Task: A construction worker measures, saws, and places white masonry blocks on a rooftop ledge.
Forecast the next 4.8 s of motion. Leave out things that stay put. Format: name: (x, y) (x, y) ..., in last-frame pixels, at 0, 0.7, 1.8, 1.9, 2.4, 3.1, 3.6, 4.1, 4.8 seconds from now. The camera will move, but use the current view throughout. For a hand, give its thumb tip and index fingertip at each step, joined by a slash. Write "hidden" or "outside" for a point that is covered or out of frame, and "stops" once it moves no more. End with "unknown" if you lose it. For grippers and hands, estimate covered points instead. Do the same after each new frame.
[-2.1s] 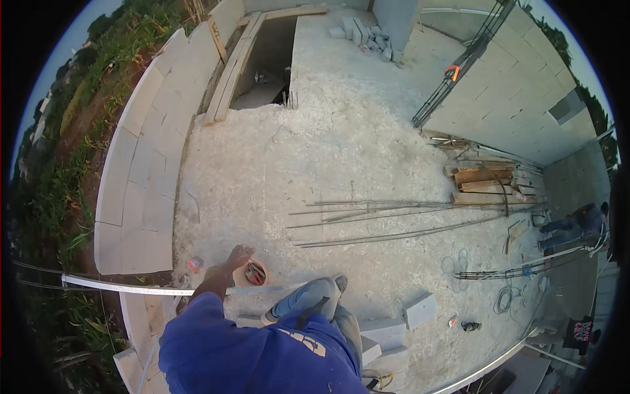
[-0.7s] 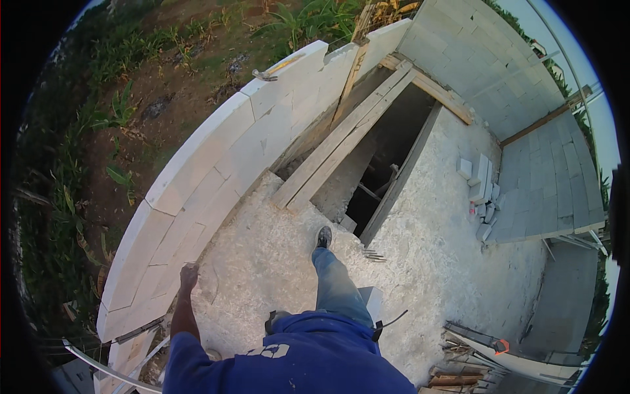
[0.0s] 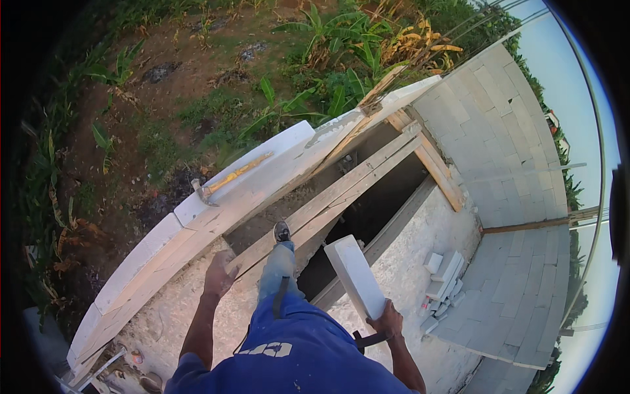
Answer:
white masonry block: (354, 278) (360, 112) (332, 106) (334, 110) (336, 121) (334, 122) (335, 121) (331, 122) (338, 119)
left hand: (240, 266)/(229, 251) (300, 139)/(284, 101) (315, 115)/(301, 94) (318, 121)/(303, 101) (303, 149)/(291, 128) (298, 156)/(285, 136) (292, 161)/(276, 140) (289, 164)/(274, 140) (302, 157)/(288, 135)
right hand: (369, 321)/(386, 302) (391, 121)/(379, 92) (366, 107)/(351, 90) (367, 109)/(351, 91) (357, 120)/(340, 106) (345, 126)/(329, 113) (336, 124)/(325, 116) (333, 128)/(321, 118) (342, 122)/(331, 113)

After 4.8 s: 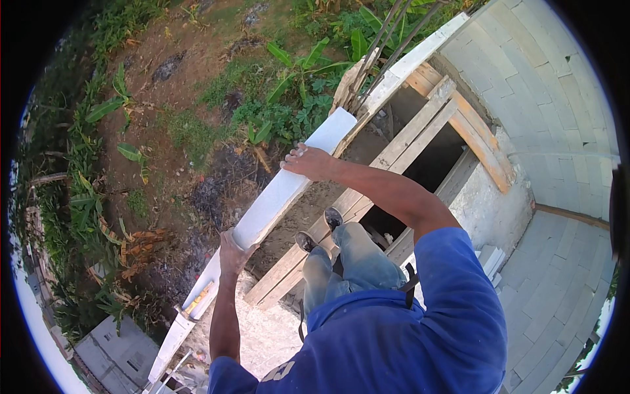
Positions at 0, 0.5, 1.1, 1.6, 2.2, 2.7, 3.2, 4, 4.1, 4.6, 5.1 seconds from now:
white masonry block: (290, 182) (292, 182) (294, 179) (293, 172) (302, 163) stops
claw hammer with yellow handle: (196, 300) (196, 300) (196, 300) (196, 300) (194, 301) (203, 292) (373, 248) (381, 243) (376, 245) (330, 164) (342, 142)
left hand: (257, 247)/(233, 229) (259, 246)/(235, 227) (263, 243)/(236, 220) (264, 237)/(235, 214) (221, 281)/(210, 273) (209, 293)/(204, 282) (321, 230)/(306, 198) (306, 169)/(282, 146) (304, 170)/(279, 146) (310, 170)/(293, 142) (317, 171)/(290, 146)
right hand: (306, 169)/(285, 164) (306, 170)/(286, 166) (314, 167)/(286, 158) (313, 162)/(283, 153) (377, 239)/(380, 212) (293, 265)/(294, 267) (362, 227)/(365, 230) (378, 251)/(382, 253) (374, 253)/(379, 255) (335, 182)/(343, 170) (340, 161)/(348, 155)

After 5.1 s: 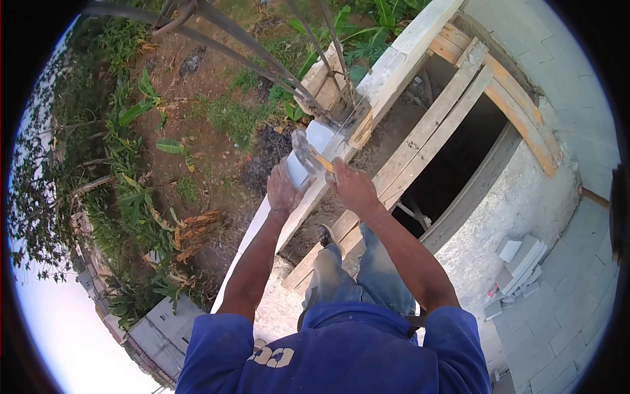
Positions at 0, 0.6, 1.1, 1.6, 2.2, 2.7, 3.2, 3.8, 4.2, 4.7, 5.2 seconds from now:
claw hammer with yellow handle: (321, 161) (312, 155) (342, 168) (392, 242) (266, 240) (270, 203) (304, 183) (297, 199) (294, 206) (371, 217) (394, 146)
left hand: (315, 181)/(284, 159) (314, 184)/(283, 162) (314, 176)/(288, 155) (252, 239)/(253, 231) (263, 234)/(260, 225) (261, 240)/(256, 230) (262, 237)/(259, 228) (264, 236)/(262, 229) (264, 233)/(261, 226) (265, 238)/(258, 226) (274, 246)/(253, 228)
right hand: (328, 176)/(338, 167) (325, 177)/(335, 167) (356, 173)/(367, 165) (406, 239)/(413, 244) (301, 222)/(310, 216) (309, 187)/(318, 181) (336, 169)/(346, 166) (329, 185)/(339, 180) (326, 192)/(336, 185) (390, 185)/(389, 194) (398, 119)/(397, 129)

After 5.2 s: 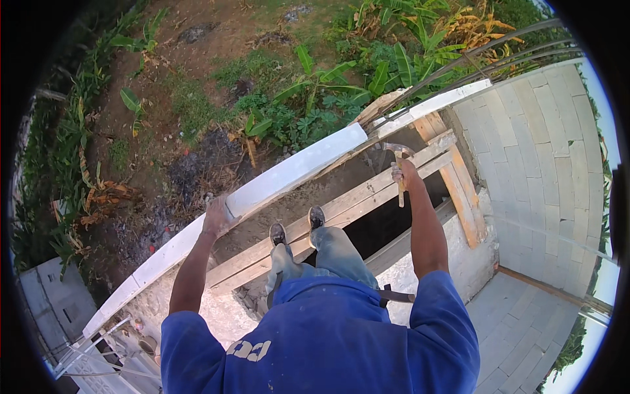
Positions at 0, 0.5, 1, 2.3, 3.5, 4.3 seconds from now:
claw hammer with yellow handle: (399, 167) (387, 159) (401, 214) (279, 158) (221, 176) (156, 226)
left hand: (241, 219)/(227, 192) (235, 221)/(224, 196) (244, 217)/(225, 189) (309, 301)/(325, 292) (289, 338)/(310, 320) (277, 339)/(277, 335)
right hand: (396, 156)/(393, 162) (380, 152)/(381, 161) (394, 217)/(399, 222) (289, 161)/(288, 148) (231, 181)/(234, 167) (161, 230)/(166, 218)

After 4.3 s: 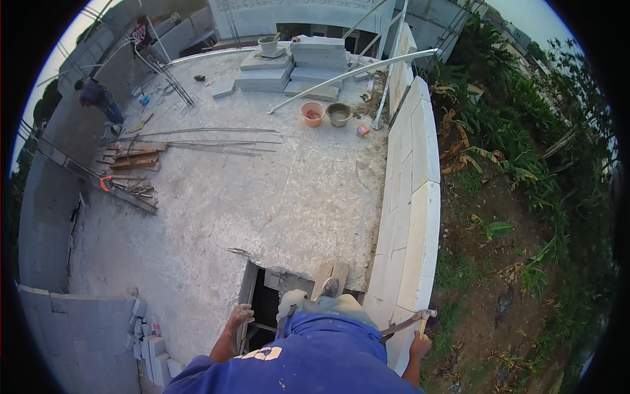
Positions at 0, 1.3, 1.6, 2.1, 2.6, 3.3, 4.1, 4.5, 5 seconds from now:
claw hammer with yellow handle: (422, 326) hidden (375, 193) hidden hidden (313, 79) hidden hidden (329, 61)
left hand: (252, 312)/(254, 309) (253, 189)/(250, 189) (275, 168)/(276, 178) (242, 138)/(240, 139) (250, 140)/(250, 147) (242, 91)/(249, 98) (225, 85)/(226, 88) (263, 71)/(262, 71) (300, 55)/(298, 51)
right hand: (416, 332)/(417, 340) (365, 240)/(370, 247) (367, 199)/(371, 206) (357, 145)/(356, 149) (328, 115)/(331, 119) (314, 87)/(316, 92) (285, 111)/(285, 116) (284, 96)/(282, 101) (327, 72)/(333, 76)

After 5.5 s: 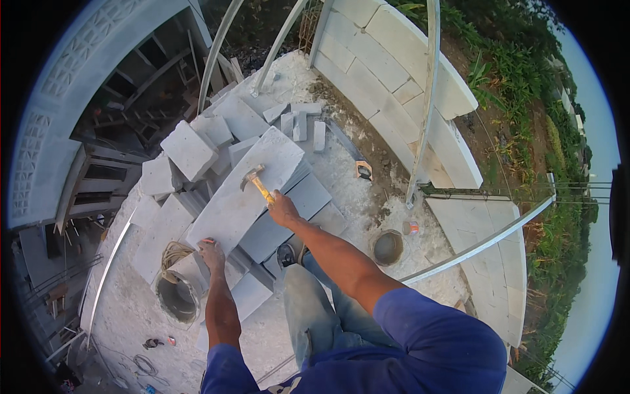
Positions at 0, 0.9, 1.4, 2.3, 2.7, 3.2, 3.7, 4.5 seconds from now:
claw hammer with yellow handle: (261, 187) (282, 224) hidden hidden hidden hidden hidden hidden
orange tape measure with yellow blade: (207, 244) (360, 247) (474, 241) (440, 290) (431, 272) (426, 263) (428, 262) (421, 260)
left hand: (221, 246)/(201, 243) (352, 250)/(342, 239) (407, 78)/(406, 83) (406, 117)/(405, 119) (411, 118)/(411, 120) (407, 112)/(406, 115) (407, 108)/(407, 112) (405, 101)/(402, 105)
right hand: (268, 207)/(273, 198) (348, 240)/(338, 247) (439, 246)/(434, 250) (412, 283)/(408, 290) (411, 270)/(405, 268) (416, 259)/(408, 262) (424, 256)/(414, 263) (423, 256)/(410, 260)

